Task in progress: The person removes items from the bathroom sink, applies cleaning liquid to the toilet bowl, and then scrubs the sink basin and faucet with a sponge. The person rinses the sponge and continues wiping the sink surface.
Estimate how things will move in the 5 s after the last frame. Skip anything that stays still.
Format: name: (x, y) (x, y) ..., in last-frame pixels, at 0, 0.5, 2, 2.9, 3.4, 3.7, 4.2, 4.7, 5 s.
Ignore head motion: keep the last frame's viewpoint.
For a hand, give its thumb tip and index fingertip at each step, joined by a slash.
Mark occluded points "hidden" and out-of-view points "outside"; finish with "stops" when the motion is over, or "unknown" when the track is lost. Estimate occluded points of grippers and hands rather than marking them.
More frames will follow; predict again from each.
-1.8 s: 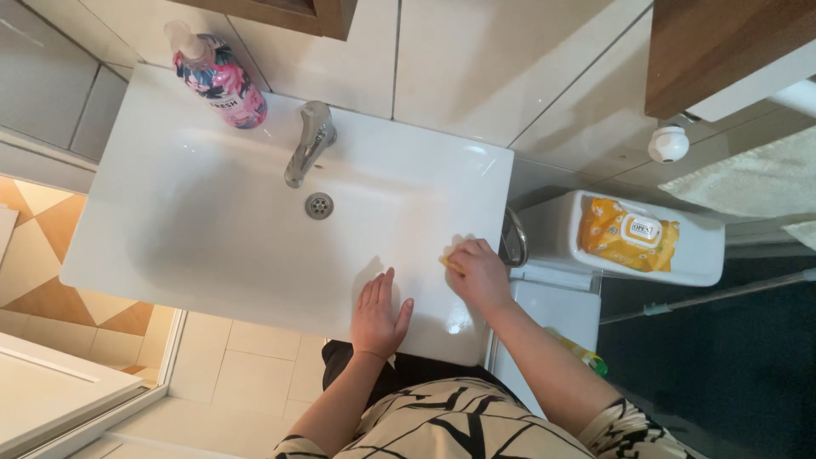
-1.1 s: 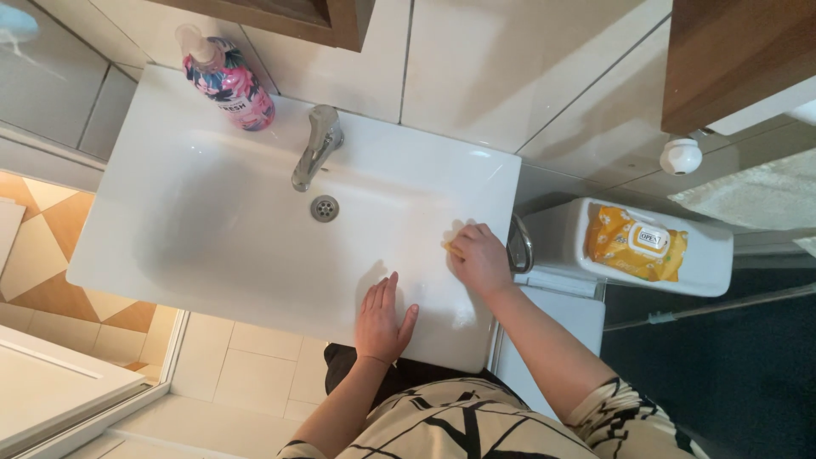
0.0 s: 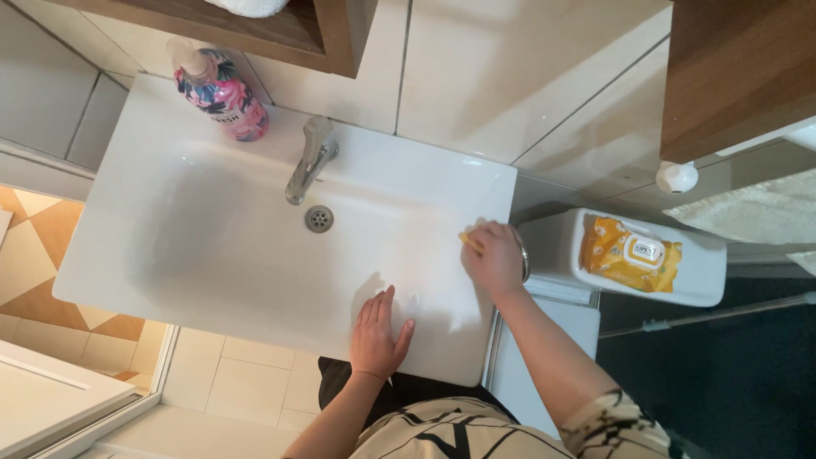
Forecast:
yellow sponge: (471, 241) (474, 300) (386, 283) (412, 234) (411, 240) (401, 224) (410, 232) (335, 219) (320, 275)
left hand: (412, 322)/(391, 289) (410, 320)/(393, 290) (355, 308)/(338, 278) (318, 294)/(295, 274) (317, 294)/(294, 275) (318, 295)/(292, 276) (318, 295)/(293, 274) (315, 297)/(291, 274) (310, 299)/(290, 275)
right hand: (469, 245)/(473, 242) (472, 301)/(468, 296) (399, 292)/(383, 287) (418, 252)/(410, 244) (421, 260)/(412, 249) (408, 245)/(400, 230) (413, 259)/(410, 235) (331, 259)/(336, 220) (332, 294)/(313, 276)

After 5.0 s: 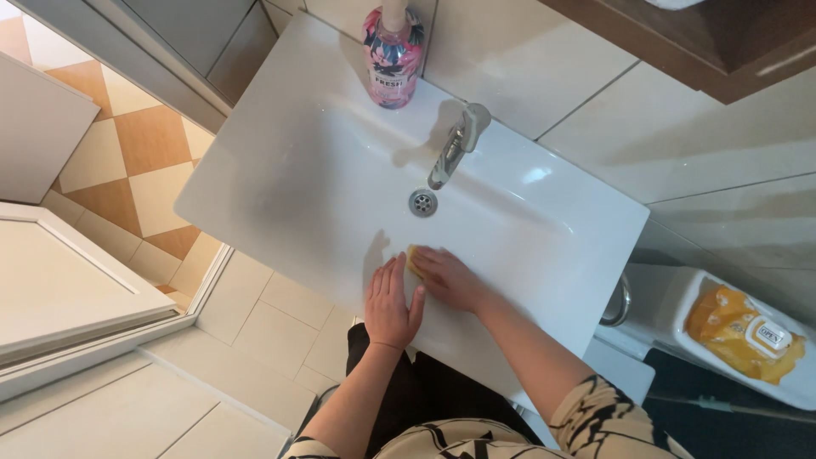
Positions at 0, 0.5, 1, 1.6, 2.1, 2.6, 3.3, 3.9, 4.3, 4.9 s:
yellow sponge: (416, 260) (418, 258) (448, 266) (420, 333) (413, 301) (460, 324) (388, 232) (399, 214) (403, 250) (418, 237)
left hand: (422, 286)/(404, 255) (406, 283)/(401, 254) (360, 245)/(346, 210) (355, 246)/(347, 219) (361, 255)/(347, 221) (361, 259)/(347, 224) (349, 247)/(343, 220) stops
right hand: (423, 283)/(408, 258) (423, 280)/(412, 260) (433, 290)/(447, 264) (411, 344)/(410, 329) (406, 309)/(410, 298) (455, 338)/(461, 321) (370, 253)/(388, 224) (383, 234)/(399, 203) (403, 268)/(400, 243) (410, 264)/(415, 239)

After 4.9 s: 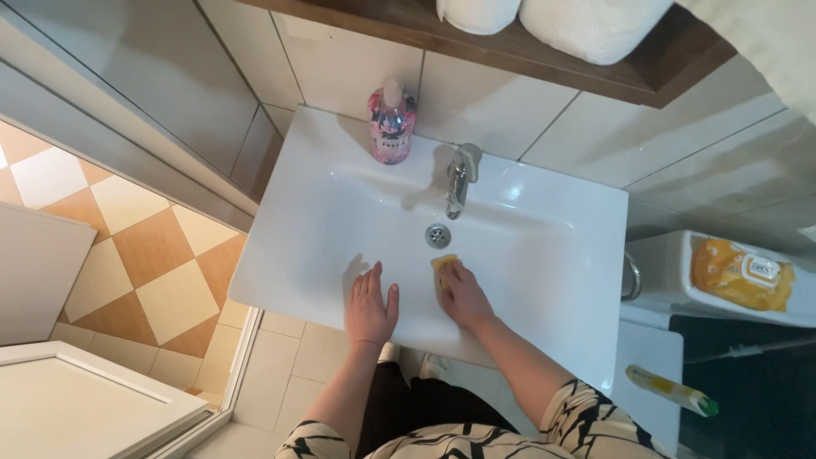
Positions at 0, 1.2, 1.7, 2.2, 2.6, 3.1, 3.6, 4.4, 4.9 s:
yellow sponge: (444, 266) (407, 212) (427, 209) (479, 211) (454, 170) (449, 182) (441, 194) (451, 164) (450, 149)
left hand: (394, 288)/(379, 266) (344, 228)/(350, 214) (329, 221)/(336, 205) (326, 210)/(336, 193) (341, 200)/(352, 181) (328, 198)/(341, 181) (316, 196)/(331, 177) (289, 213)/(302, 191) (288, 214)/(302, 193)
right hand: (443, 292)/(441, 270) (406, 227)/(406, 212) (427, 228)/(424, 205) (485, 224)/(490, 209) (448, 191)/(458, 164) (449, 200)/(447, 179) (451, 209)/(440, 195) (467, 174)/(452, 163) (459, 166)/(448, 143)

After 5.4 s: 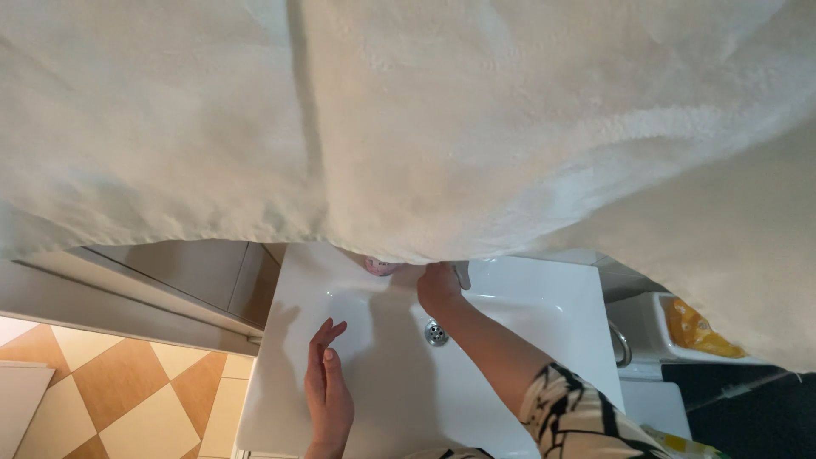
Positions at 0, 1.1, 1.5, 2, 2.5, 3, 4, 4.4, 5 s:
yellow sponge: hidden (470, 294) hidden hidden hidden hidden hidden hidden (446, 275)
left hand: (326, 350)/(332, 321) (303, 360)/(314, 331) (304, 364)/(314, 336) (318, 372)/(329, 346) (306, 384)/(318, 356) (314, 381)/(327, 355) (332, 369)/(344, 348) (345, 365)/(359, 346) (341, 354)/(355, 339)
right hand: (433, 297)/(435, 294) (469, 295)/(454, 298) (455, 272)/(453, 271) (444, 285)/(434, 279) (447, 286)/(446, 303) (440, 280)/(437, 282) (438, 279)/(440, 284) (442, 302)/(447, 323) (458, 285)/(453, 288)

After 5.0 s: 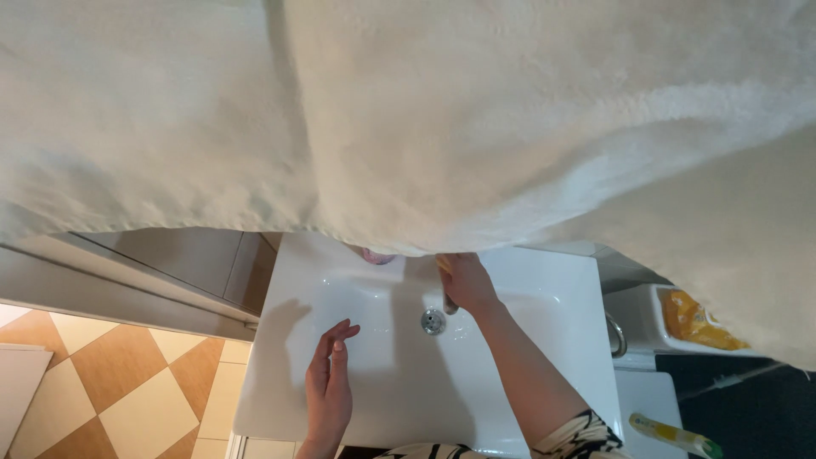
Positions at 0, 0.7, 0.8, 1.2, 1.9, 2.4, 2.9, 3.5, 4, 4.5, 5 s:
yellow sponge: (444, 263) hidden hidden hidden (486, 259) hidden hidden hidden hidden hidden hidden
pink floral soap pump bottle: (375, 255) (375, 255) (375, 255) (375, 255) (375, 255) (375, 255) hidden hidden (232, 250) (201, 263) (180, 266)
left hand: (337, 341)/(351, 326) (309, 356)/(323, 337) (309, 356)/(323, 337) (323, 344)/(338, 329) (338, 348)/(350, 332) (383, 280)/(353, 257) (401, 238)/(367, 217) (343, 263)/(303, 273) (305, 270)/(264, 263) (287, 294)/(240, 278) (272, 300)/(226, 259)
right hand: (456, 274)/(451, 277) (451, 249)/(457, 260) (456, 253)/(465, 266) (495, 265)/(497, 258) (492, 266)/(489, 253) (444, 299)/(465, 272) (423, 294)/(426, 270) (407, 269)/(409, 261) (410, 278)/(410, 277) (393, 248)/(393, 255) (389, 255)/(389, 269)

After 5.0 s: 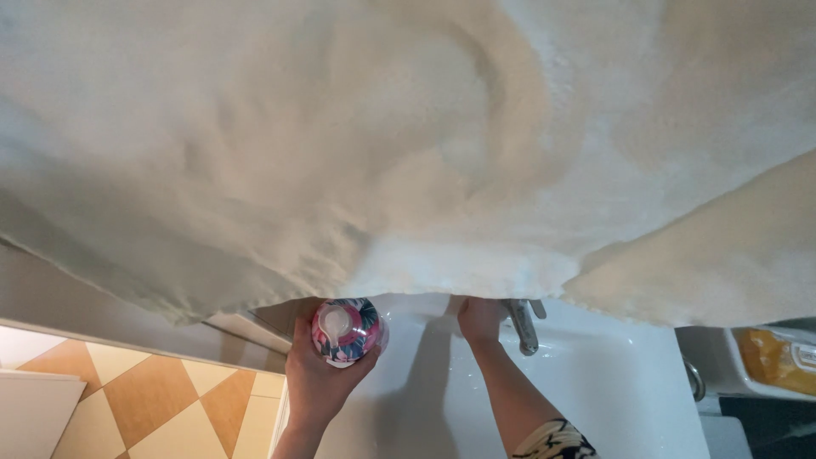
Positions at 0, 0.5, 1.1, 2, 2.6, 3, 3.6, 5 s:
yellow sponge: hidden (448, 304) (437, 310) (418, 310) (390, 296) (363, 418) (367, 402) (381, 324)
pink floral soap pump bottle: (348, 330) (305, 361) (289, 367) (308, 358) (270, 363) (259, 361) (257, 377) (241, 400)
left hand: (377, 351)/(328, 307) (343, 376)/(288, 335) (333, 380)/(275, 343) (354, 369)/(300, 334) (324, 372)/(266, 345) (313, 372)/(254, 345) (318, 379)/(258, 354) (311, 395)/(250, 365)
right hand: (453, 294)/(453, 310) (464, 309)/(450, 302) (453, 317)/(436, 313) (431, 319)/(418, 314) (394, 286)/(390, 278) (384, 418)/(359, 422) (387, 407)/(362, 404) (385, 329)/(386, 325)

